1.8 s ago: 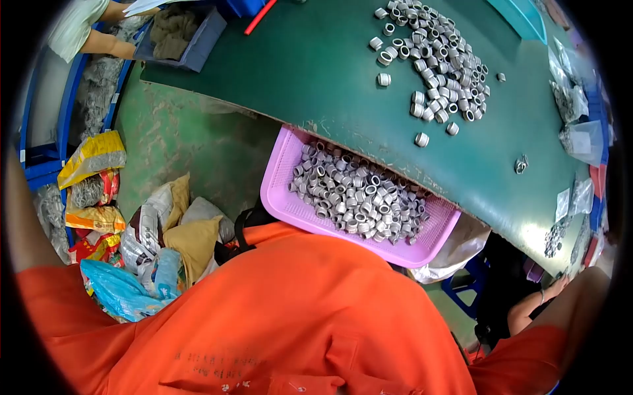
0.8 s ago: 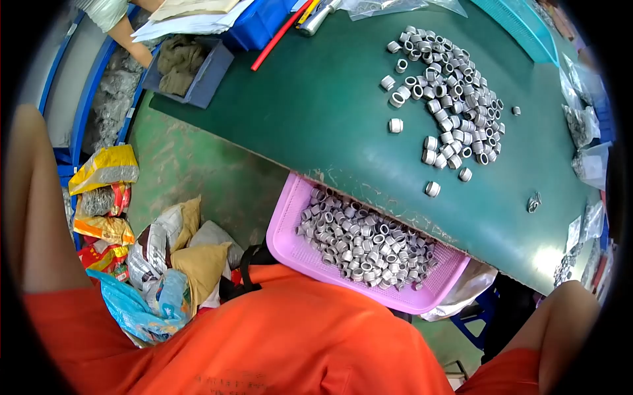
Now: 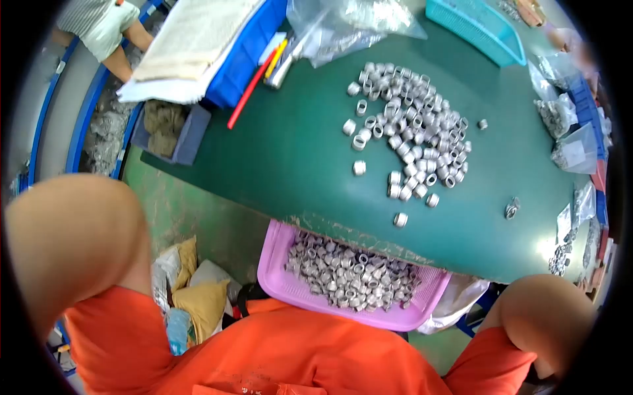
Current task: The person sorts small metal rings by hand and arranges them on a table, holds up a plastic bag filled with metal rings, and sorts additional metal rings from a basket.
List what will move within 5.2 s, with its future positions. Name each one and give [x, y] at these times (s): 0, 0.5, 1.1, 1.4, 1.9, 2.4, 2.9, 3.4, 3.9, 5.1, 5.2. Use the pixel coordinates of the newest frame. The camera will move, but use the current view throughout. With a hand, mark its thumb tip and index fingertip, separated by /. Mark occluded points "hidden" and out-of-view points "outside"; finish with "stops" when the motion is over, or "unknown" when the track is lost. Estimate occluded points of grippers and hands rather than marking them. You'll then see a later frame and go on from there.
pile of small metal rings: [413, 128] [414, 141] [417, 167] [414, 164] [402, 169] stops
small metal ring: hidden hidden hidden hidden [433, 237] [393, 274] [385, 274] [387, 270] hidden hidden hidden
small metal ring: hidden hidden hidden hidden hidden [414, 228] [414, 228] [414, 228] [416, 226] [384, 260] [386, 267]

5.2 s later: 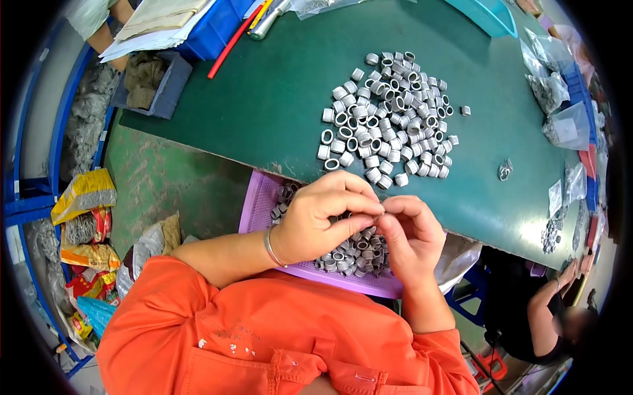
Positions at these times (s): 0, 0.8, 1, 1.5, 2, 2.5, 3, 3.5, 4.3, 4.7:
small metal ring: [402, 180] [399, 184] [393, 193] [379, 209] [376, 216] hidden hidden hidden hidden hidden
small metal ring: [466, 111] [466, 111] [466, 111] [466, 111] [466, 111] [466, 111] [466, 111] [443, 165] [424, 188] [409, 192]
left hand: [365, 217]/[375, 205] [359, 220]/[366, 211] [363, 211]/[372, 184] [368, 215]/[376, 197] [365, 221]/[369, 206] [352, 196]/[352, 184] [348, 190]/[352, 182] [312, 150]/[314, 141] outside [407, 392]/[423, 391]
right hand: [382, 217]/[385, 206] [403, 193]/[410, 179] [401, 197]/[405, 187] [390, 209]/[391, 201] [377, 220]/[385, 207] [506, 34]/[506, 32] [473, 103]/[470, 94] [433, 177]/[463, 145] [427, 200]/[438, 180] [421, 214]/[428, 199]

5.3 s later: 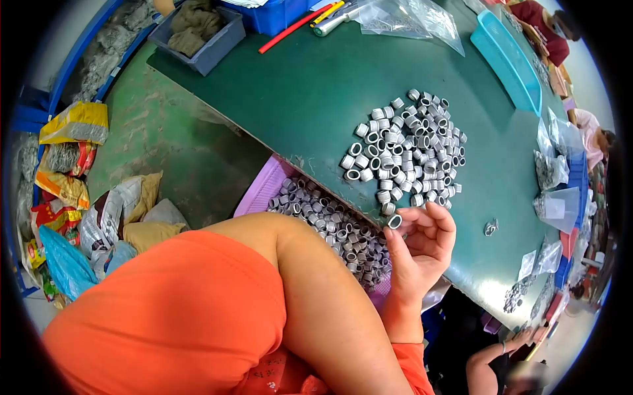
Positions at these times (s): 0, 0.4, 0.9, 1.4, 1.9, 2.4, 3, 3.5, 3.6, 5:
small metal ring: [389, 208] [389, 208] [389, 208] [395, 227] [400, 232] hidden hidden hidden hidden hidden
small metal ring: [384, 197] [384, 197] [384, 197] [384, 197] [384, 197] [382, 197] [402, 217] [389, 233] hidden hidden
left hand: [398, 388]/[406, 391] [393, 387]/[399, 391] [389, 388]/[392, 390] [389, 383]/[390, 386] [399, 357]/[396, 364] [265, 119]/[272, 125] [288, 122]/[296, 127] [288, 122]/[298, 128] unknown
right hand: [387, 232]/[428, 201] [397, 238]/[404, 215] [398, 228]/[404, 217] [384, 236]/[399, 216] [394, 243]/[410, 224] [383, 211]/[391, 200] [396, 225]/[408, 211] [392, 239]/[395, 233] [390, 228]/[394, 220] [381, 201]/[400, 196]

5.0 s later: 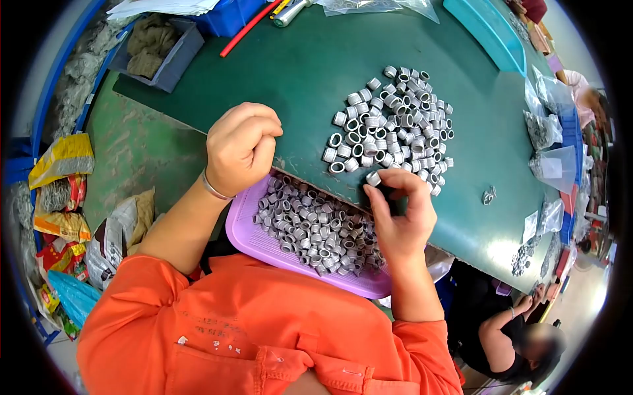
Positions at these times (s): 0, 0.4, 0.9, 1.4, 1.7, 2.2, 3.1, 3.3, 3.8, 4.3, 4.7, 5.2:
small metal ring: [373, 179] [382, 188] hidden hidden hidden hidden hidden hidden hidden hidden hidden hidden
small metal ring: hidden hidden [371, 155] [369, 191] [345, 243] hidden hidden hidden hidden hidden hidden hidden
small metal ring: hidden hidden hidden hidden hidden [367, 166] [368, 165] [371, 179] [367, 215] hidden hidden hidden
small metal ring: hidden hidden hidden [349, 166] [349, 166] [349, 166] [349, 166] [349, 166] [349, 166] [348, 168] [338, 207] [335, 215]
left hand: [263, 125]/[273, 129] [261, 126]/[271, 129] [334, 211]/[330, 225] [334, 215]/[340, 223] [336, 218]/[347, 217] [308, 200]/[316, 194] [327, 240]/[343, 223] [324, 234]/[337, 213] [332, 237]/[337, 208] [321, 236]/[330, 211] [325, 215]/[329, 200] [316, 220]/[319, 208]
right hand: [371, 188]/[389, 181] [378, 198]/[404, 189] [367, 160]/[375, 145] [367, 205]/[398, 179] [354, 227]/[367, 209] [349, 240]/[351, 233] [372, 180]/[371, 163] [377, 186]/[375, 172] [371, 213]/[369, 200] [360, 174]/[358, 160] [342, 216]/[364, 192] [335, 226]/[353, 208]

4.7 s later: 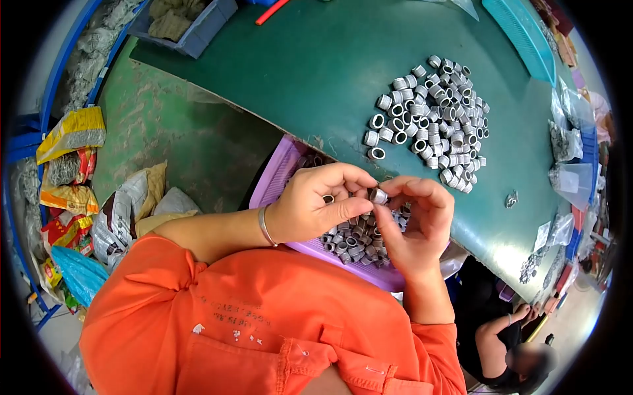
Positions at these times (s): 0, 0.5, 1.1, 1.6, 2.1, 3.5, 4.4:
small metal ring: [376, 153] [376, 153] [379, 180] [374, 201] hidden hidden hidden
left hand: [362, 202]/[368, 187] [352, 207]/[359, 195] [348, 197]/[354, 178] [361, 212]/[361, 195] [360, 214]/[352, 185] [353, 193]/[348, 193] [416, 163]/[427, 137]
right hand: [380, 205]/[408, 183] [373, 215]/[398, 199] [378, 191]/[386, 171] [381, 206]/[377, 192] [372, 155]/[377, 133] [386, 155]/[383, 127] [430, 180]/[443, 161]

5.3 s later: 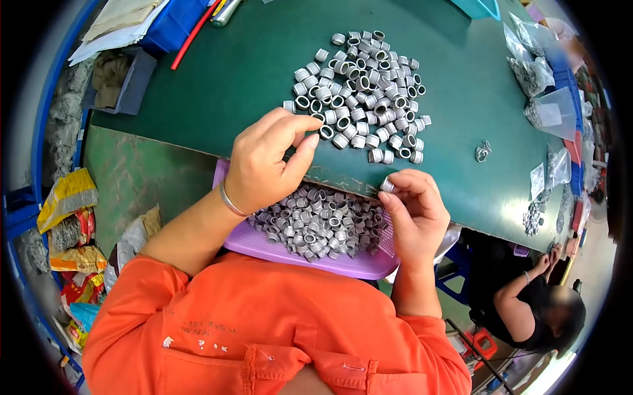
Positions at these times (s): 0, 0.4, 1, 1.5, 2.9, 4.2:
small metal ring: [387, 185] [389, 198] [375, 201] hidden hidden hidden
small metal ring: [388, 157] [388, 157] [388, 157] [390, 170] hidden hidden
small metal ring: [375, 155] [375, 155] [375, 155] [375, 155] [373, 185] [310, 181]
left hand: [312, 135]/[318, 120] [309, 136]/[315, 122] [342, 203]/[341, 170] [327, 167]/[330, 159] [335, 181]/[336, 168] [304, 182]/[316, 172]
right hand: [381, 193]/[393, 178] [386, 209]/[392, 187] [372, 211]/[382, 192] [386, 176]/[395, 161] [364, 196]/[377, 173] [372, 159]/[376, 142]

